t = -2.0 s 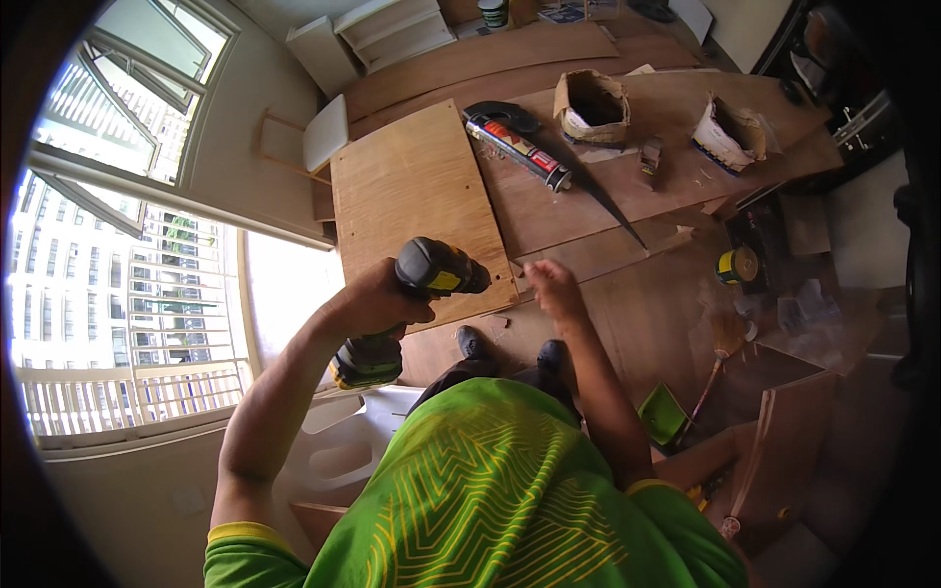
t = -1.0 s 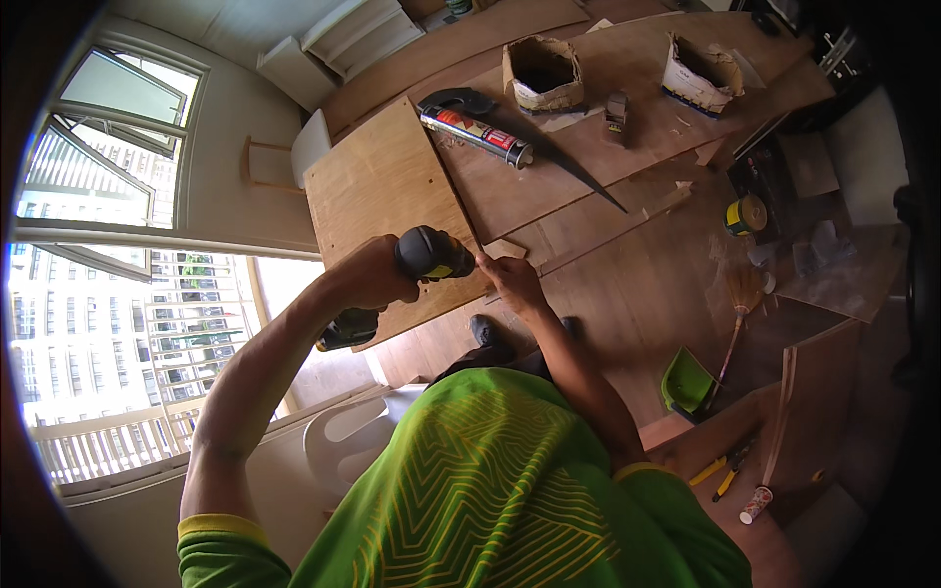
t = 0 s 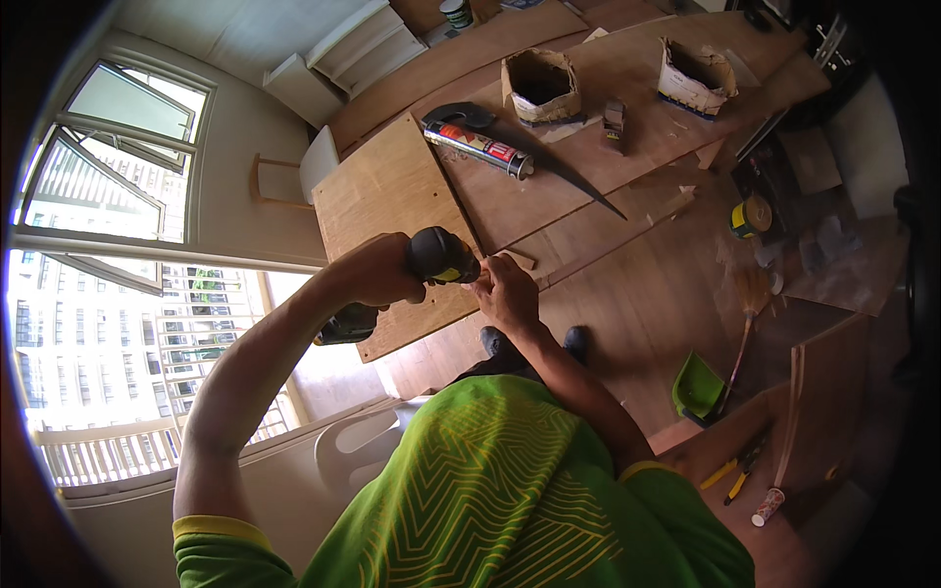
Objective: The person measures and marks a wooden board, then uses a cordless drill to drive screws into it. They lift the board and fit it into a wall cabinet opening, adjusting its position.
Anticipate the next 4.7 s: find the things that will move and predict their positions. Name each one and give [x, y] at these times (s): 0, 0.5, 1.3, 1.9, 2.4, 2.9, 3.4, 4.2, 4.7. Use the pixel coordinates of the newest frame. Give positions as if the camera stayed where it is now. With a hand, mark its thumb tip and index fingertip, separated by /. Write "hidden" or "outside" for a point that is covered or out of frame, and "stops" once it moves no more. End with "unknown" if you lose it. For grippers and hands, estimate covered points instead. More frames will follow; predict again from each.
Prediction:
yellow and black cordless drill: [413, 270] [402, 272] [352, 197] [327, 202] [515, 130] [602, 48] [598, 48] [542, 32] [542, 32]
left hand: [413, 298]/[414, 281] [412, 302]/[413, 286] [385, 208]/[389, 201] [361, 211]/[361, 195] [544, 156]/[550, 107] [617, 70]/[622, 52] [619, 82]/[623, 59] [331, 287]/[318, 300] [379, 316]/[369, 318]
right hand: [470, 283]/[483, 268] [478, 283]/[486, 272] [482, 234]/[501, 241] [495, 257]/[521, 279] [484, 273]/[498, 294] [462, 282]/[490, 299] [463, 284]/[484, 307] [673, 45]/[673, 44] [453, 274]/[464, 220]

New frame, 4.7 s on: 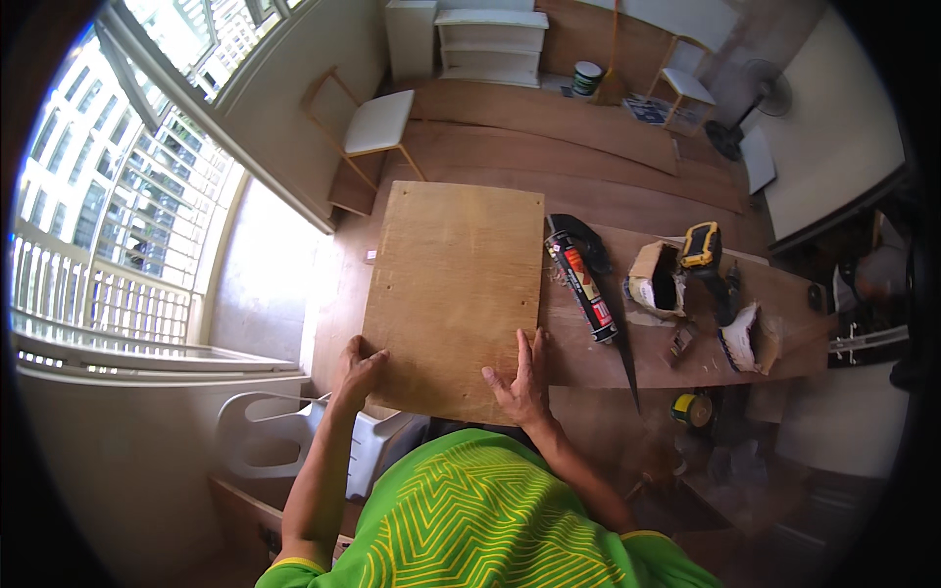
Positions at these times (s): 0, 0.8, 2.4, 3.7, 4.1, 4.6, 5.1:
golden plywood board with screws: [454, 298] [345, 233] [522, 296] [619, 364] [642, 399] [636, 416] [465, 285]
left hand: [384, 353]/[366, 340] [255, 295]/[272, 298] [401, 313]/[416, 318] [502, 361]/[520, 346] [533, 351]/[555, 336] [542, 363]/[561, 341] [370, 316]/[382, 317]
right hand: [487, 371]/[524, 332] [416, 357]/[417, 339] [584, 410]/[574, 403] [620, 479]/[609, 474] [615, 516]/[608, 502] [592, 527]/[589, 515] [532, 374]/[531, 372]

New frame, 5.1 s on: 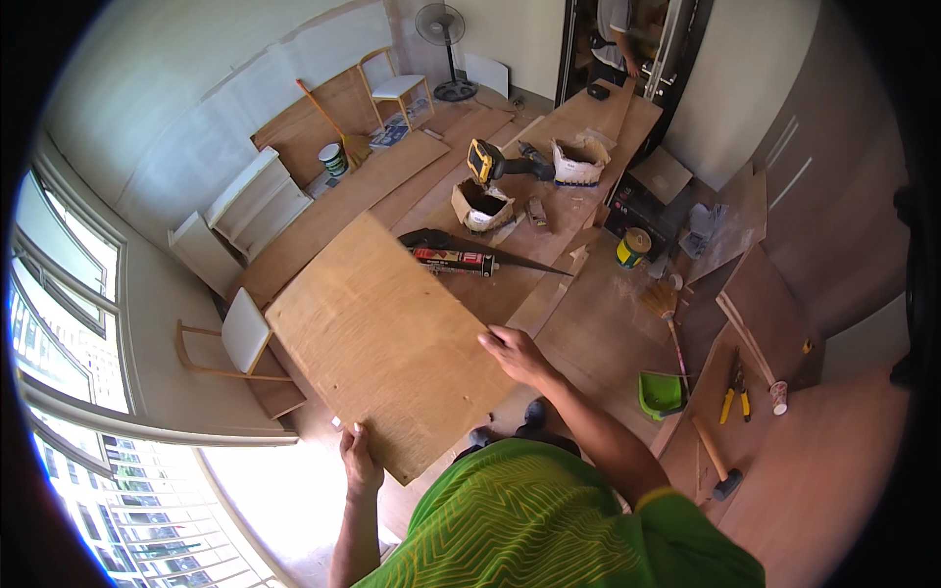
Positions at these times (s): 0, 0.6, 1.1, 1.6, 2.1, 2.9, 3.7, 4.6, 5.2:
golden plywood board with screws: [388, 344] [406, 346] [405, 343] [405, 343] [405, 343] [405, 343] [406, 341] [410, 343] [419, 343]
left hand: [360, 425]/[369, 419] [397, 422]/[399, 438] [442, 395]/[424, 409] [534, 447]/[519, 440] [489, 520]/[481, 520] [408, 505]/[406, 510] [308, 362]/[312, 363] [318, 350]/[316, 339] [398, 357]/[404, 342]
right hand: [480, 337]/[483, 340] [502, 321]/[504, 313] [696, 434]/[691, 434] [595, 432]/[595, 425] [570, 334]/[565, 337] [563, 337]/[574, 331] [518, 344]/[519, 349] [487, 410]/[513, 411] [451, 423]/[469, 412]

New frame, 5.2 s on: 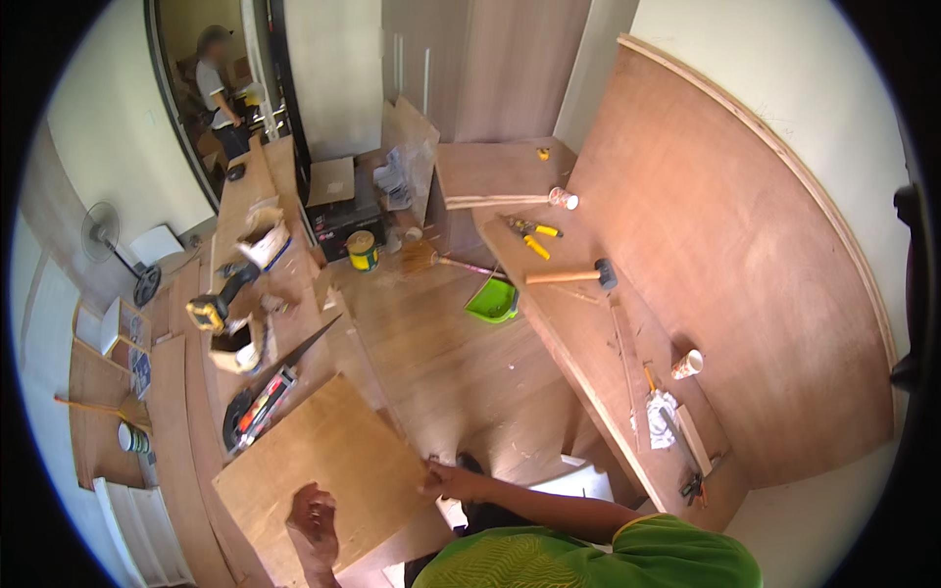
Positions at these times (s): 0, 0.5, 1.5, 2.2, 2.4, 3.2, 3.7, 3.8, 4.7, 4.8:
golden plywood board with screws: [324, 478] [308, 464] [308, 464] hidden hidden hidden hidden hidden hidden hidden
thick reddish layered plywood panel: [493, 173] [493, 173] [493, 173] [488, 180] [489, 190] [491, 196] [492, 185] [487, 189] [491, 134] [500, 137]
patterned paper cup: [563, 198] [563, 198] [563, 198] hidden hidden [587, 248] [569, 220] stops
left hand: [327, 503]/[316, 490] [406, 499]/[394, 482] [483, 241]/[458, 219] [445, 190]/[439, 195] [444, 202]/[437, 209] [432, 191]/[432, 204] [445, 224]/[440, 230] [451, 230]/[443, 234] [419, 142]/[422, 146] [425, 140]/[426, 141]
right hand: [416, 490]/[414, 470] [470, 434]/[465, 431] [556, 240]/[550, 237] [557, 218]/[556, 208] [563, 226]/[559, 210] [581, 253]/[598, 252] [538, 201]/[553, 193] [543, 196]/[561, 195] [578, 148]/[568, 153] [586, 151]/[576, 154]

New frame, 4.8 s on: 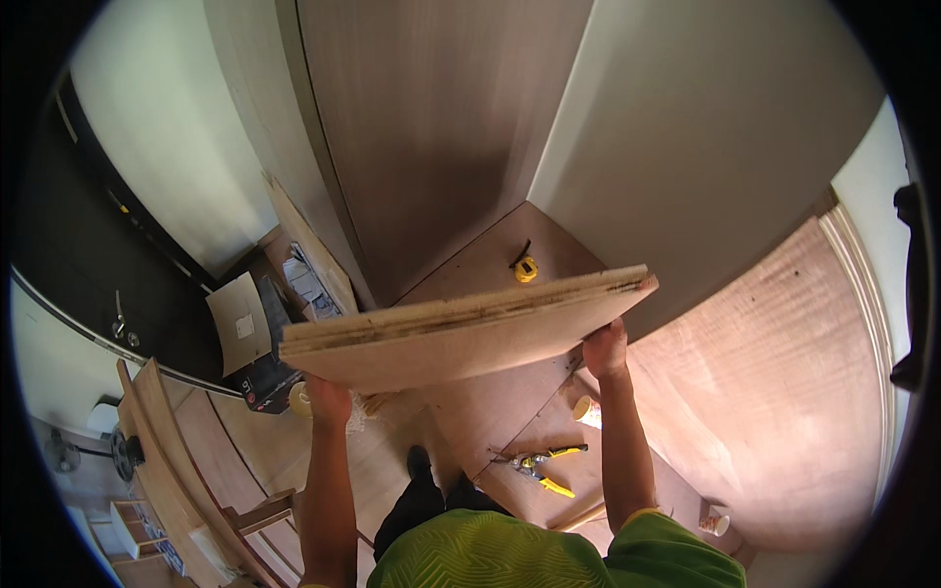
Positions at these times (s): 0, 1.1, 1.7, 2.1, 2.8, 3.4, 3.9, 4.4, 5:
thick reddish layered plywood panel: [468, 335] [493, 335] [490, 337] [487, 329] [507, 339] [511, 344] [484, 338] [487, 367] [479, 447]
left hand: [332, 362]/[334, 348] [360, 327]/[357, 309] [374, 340]/[376, 322] [375, 331]/[380, 316] [353, 316]/[361, 307] [308, 312]/[326, 302] [285, 304]/[300, 295] [282, 318]/[304, 319] [339, 422]/[346, 419]
right hand: [621, 308]/[595, 292] [639, 326]/[614, 303] [642, 348]/[628, 322] [630, 341]/[619, 337] [602, 348]/[600, 327] [570, 368]/[589, 338] [554, 369]/[583, 343] [555, 399]/[577, 370] [583, 463]/[573, 447]

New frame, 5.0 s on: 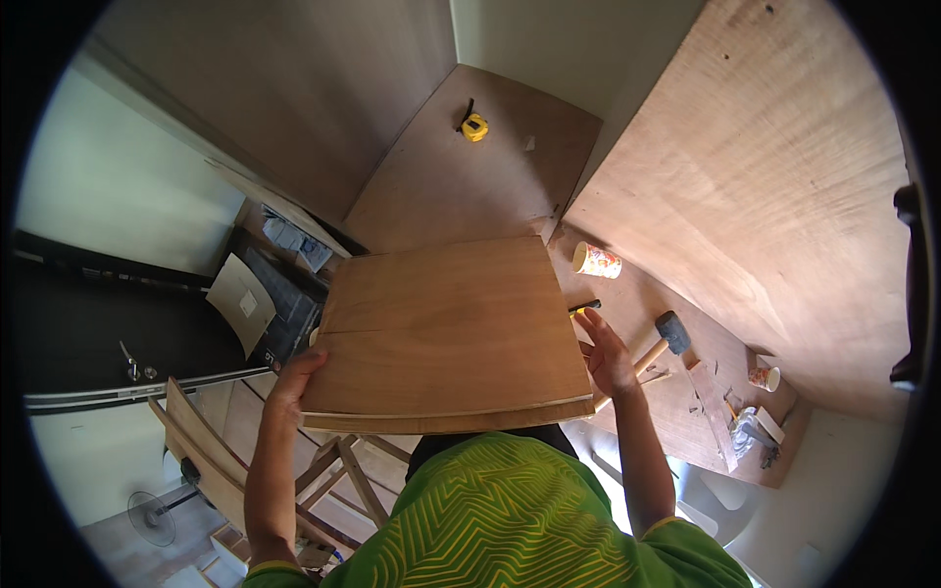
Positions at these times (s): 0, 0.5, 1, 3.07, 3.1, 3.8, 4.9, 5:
thick reddish layered plywood panel: [445, 332] [440, 306] [473, 316] [487, 216] [487, 214] [495, 230] [520, 214] [524, 217]
left hand: [324, 353]/[336, 346] [342, 359]/[325, 325] [362, 370]/[341, 325] [388, 229]/[380, 199] [390, 231]/[382, 199] [364, 214]/[355, 199] [403, 217]/[377, 192] [405, 219]/[381, 194]
right hand: [596, 324]/[583, 308] [566, 333]/[589, 295] [596, 356]/[619, 317] [586, 278]/[613, 232] [585, 281]/[614, 234] [610, 267]/[638, 242] [683, 274]/[690, 257] [689, 275]/[693, 257]

